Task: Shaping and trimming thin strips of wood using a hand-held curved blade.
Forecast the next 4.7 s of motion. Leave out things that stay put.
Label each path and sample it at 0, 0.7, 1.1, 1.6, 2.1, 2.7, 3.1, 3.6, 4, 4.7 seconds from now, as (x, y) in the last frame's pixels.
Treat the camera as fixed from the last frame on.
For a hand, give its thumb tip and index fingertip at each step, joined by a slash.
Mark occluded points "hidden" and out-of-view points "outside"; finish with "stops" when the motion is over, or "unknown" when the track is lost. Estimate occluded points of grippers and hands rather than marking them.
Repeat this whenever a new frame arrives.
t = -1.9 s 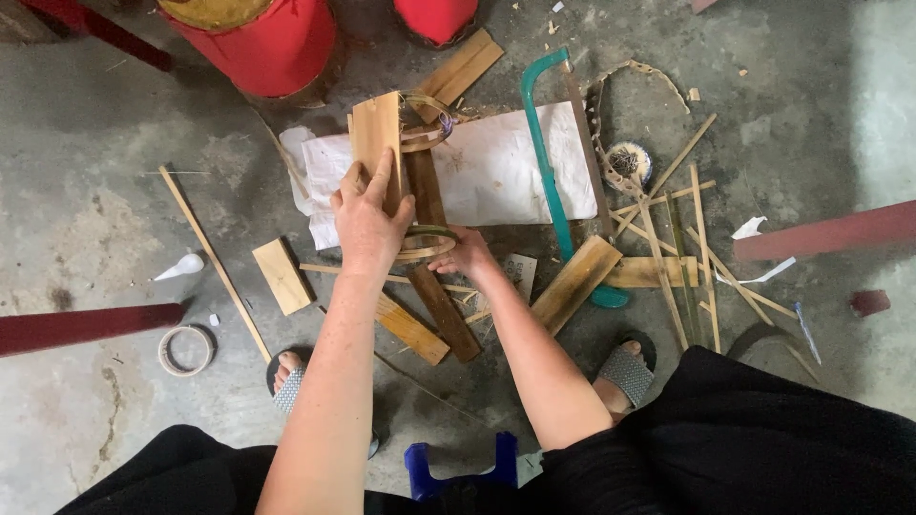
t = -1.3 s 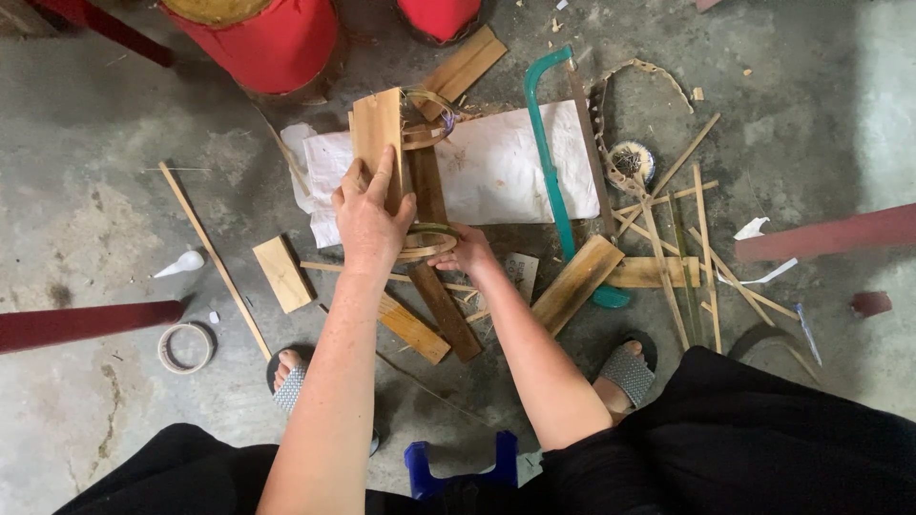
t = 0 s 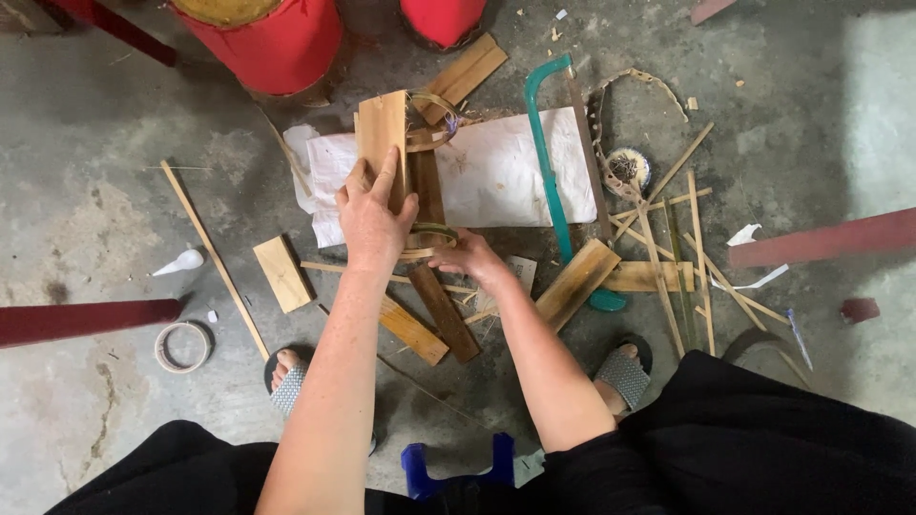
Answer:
wooden slat frame with bamboo hoops: (399, 175) (399, 177) (399, 178) (405, 181) (391, 162) (380, 142) (398, 129) stops
left hand: (411, 200)/(392, 150) (412, 194)/(373, 152) (351, 192)/(324, 174) (350, 240)/(348, 226) (417, 236)/(403, 225) (404, 210)/(393, 206) (419, 199)/(403, 190) (428, 204)/(406, 192) (424, 198)/(404, 187) (421, 195)/(401, 186)
right hand: (430, 249)/(436, 233) (432, 247)/(432, 233) (435, 245)/(437, 237) (443, 249)/(445, 237) (425, 230)/(428, 221) (416, 211)/(420, 204) (427, 201)/(434, 188) (436, 196)/(446, 187) stops

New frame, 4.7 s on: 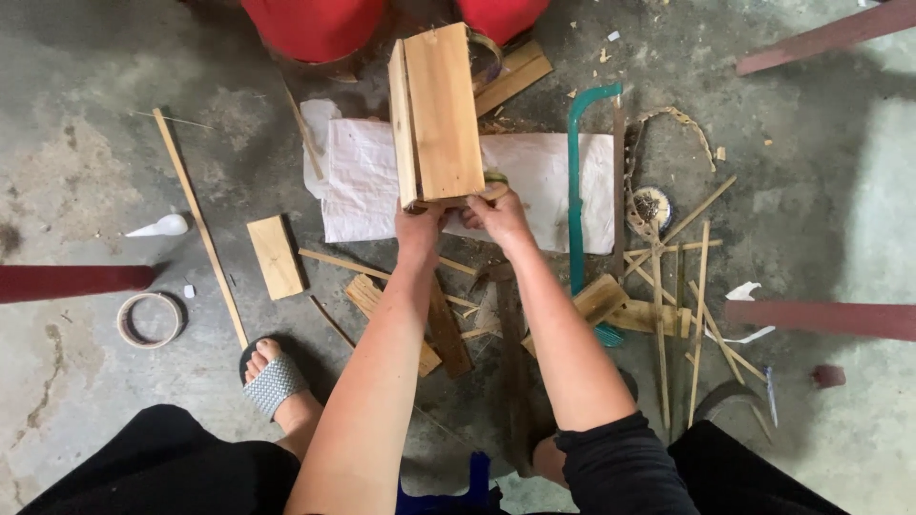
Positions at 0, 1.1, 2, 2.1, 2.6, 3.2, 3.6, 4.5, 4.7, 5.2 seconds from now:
wooden slat frame with bamboo hoops: (441, 119) (415, 120) (419, 123) (420, 122) (423, 123) (419, 125) (421, 128) (425, 128) (422, 125) (449, 117)
right hand: (464, 196)/(468, 188) (643, 243)/(661, 233) (662, 232)/(653, 224) (654, 230)/(643, 225) (647, 227)/(636, 221) (640, 224)/(641, 220) (644, 222)/(643, 227) (668, 229)/(665, 226) (637, 233)/(640, 227) (509, 223)/(501, 221)

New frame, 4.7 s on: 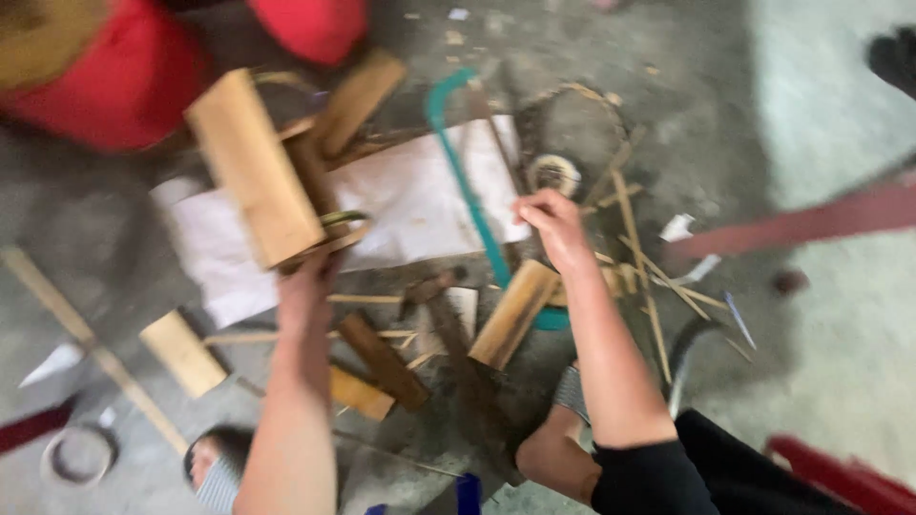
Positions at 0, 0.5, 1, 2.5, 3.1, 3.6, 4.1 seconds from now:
wooden slat frame with bamboo hoops: (269, 172) (298, 154) (302, 152) (310, 151) stops
left hand: (322, 246)/(303, 240) (334, 235)/(313, 226) (329, 244)/(314, 232) (330, 246)/(317, 237) (324, 260)/(309, 237) (346, 270)/(335, 256) (361, 249)/(337, 223)
right hand: (520, 208)/(521, 201) (378, 243)/(367, 244) (354, 224)/(353, 223) (358, 224)/(363, 213) (368, 222)/(363, 208) (359, 222)/(359, 219) (366, 225)/(364, 218)

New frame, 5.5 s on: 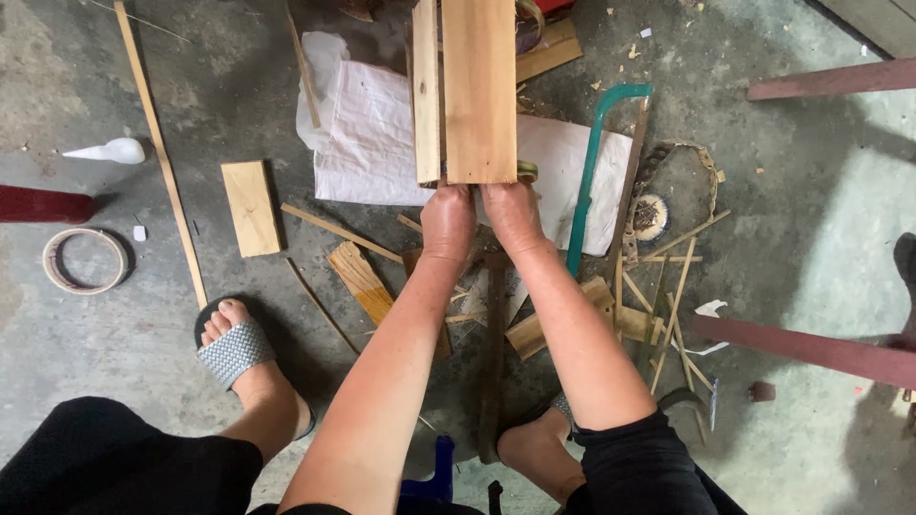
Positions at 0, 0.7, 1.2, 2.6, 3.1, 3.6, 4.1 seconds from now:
claw hammer with wooden handle: (492, 335) (492, 335) (492, 335) (500, 323) (500, 281) (494, 270) (499, 274)
right hand: (484, 176)/(484, 180) (482, 188)/(481, 199) (482, 189)/(481, 190) (502, 299)/(527, 262) (479, 250)/(495, 226) (474, 230)/(496, 211) (479, 230)/(502, 208)

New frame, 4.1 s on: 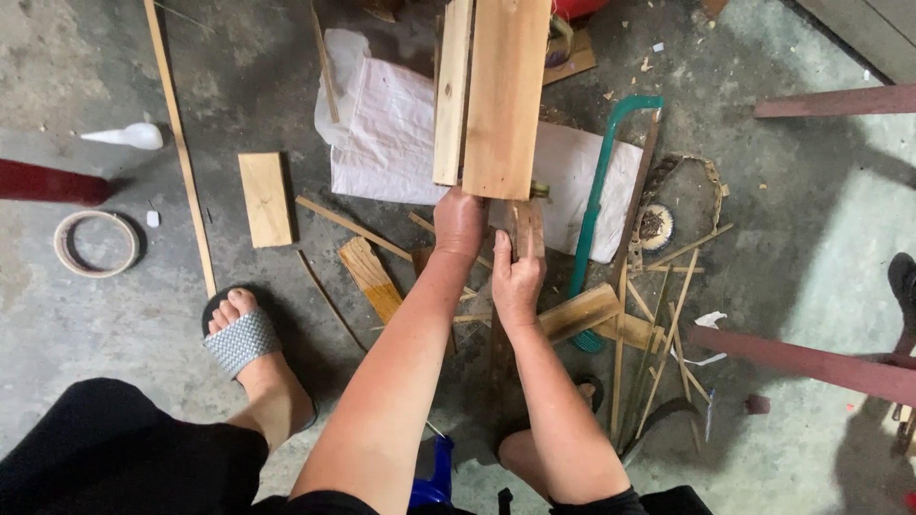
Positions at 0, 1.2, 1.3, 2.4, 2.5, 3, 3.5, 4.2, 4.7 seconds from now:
right hand: (497, 232)/(521, 212) (503, 227)/(516, 214) (504, 227)/(518, 216) (494, 229)/(512, 207) (497, 235)/(516, 216) (501, 245)/(517, 229) (489, 220)/(506, 206) (484, 217)/(508, 201) (484, 215)/(508, 193)

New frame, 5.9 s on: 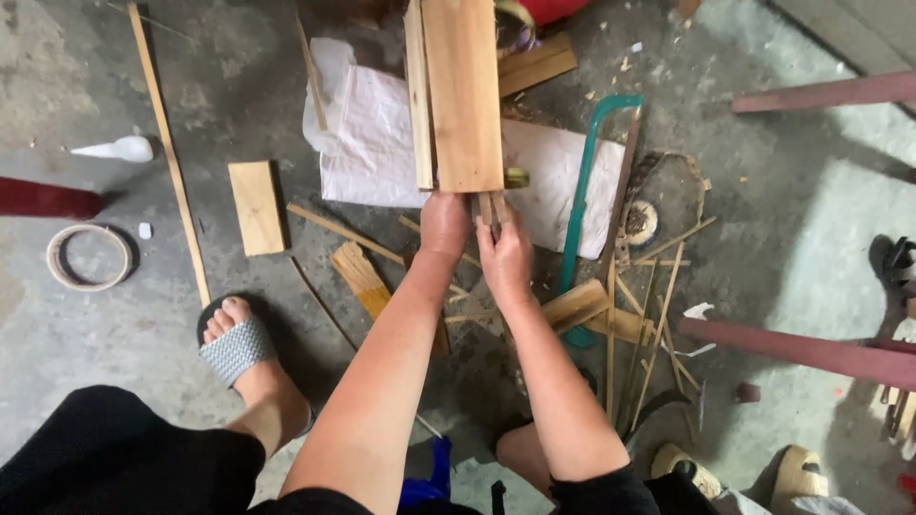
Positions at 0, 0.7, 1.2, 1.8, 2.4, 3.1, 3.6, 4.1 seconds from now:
wooden slat frame with bamboo hoops: (459, 94) (441, 78) (440, 77) (379, 64) (367, 123) (409, 232) (435, 238) (436, 234)
claw hammer with wooden handle: (499, 270) (496, 328) (491, 323) (506, 344) (505, 382) stops
left hand: (462, 200)/(463, 206) (465, 197)/(470, 159) (469, 186)/(474, 163) (405, 104)/(395, 86) (274, 46)/(262, 25) (324, 149)/(313, 129) (370, 198)/(363, 180) (365, 191)/(359, 191)
right hand: (476, 218)/(496, 202) (506, 272)/(532, 263) (491, 273)/(514, 258) (520, 259)/(541, 246) (550, 218)/(540, 188) (505, 253)/(498, 247) (526, 231)/(519, 222) (520, 222)/(520, 206)

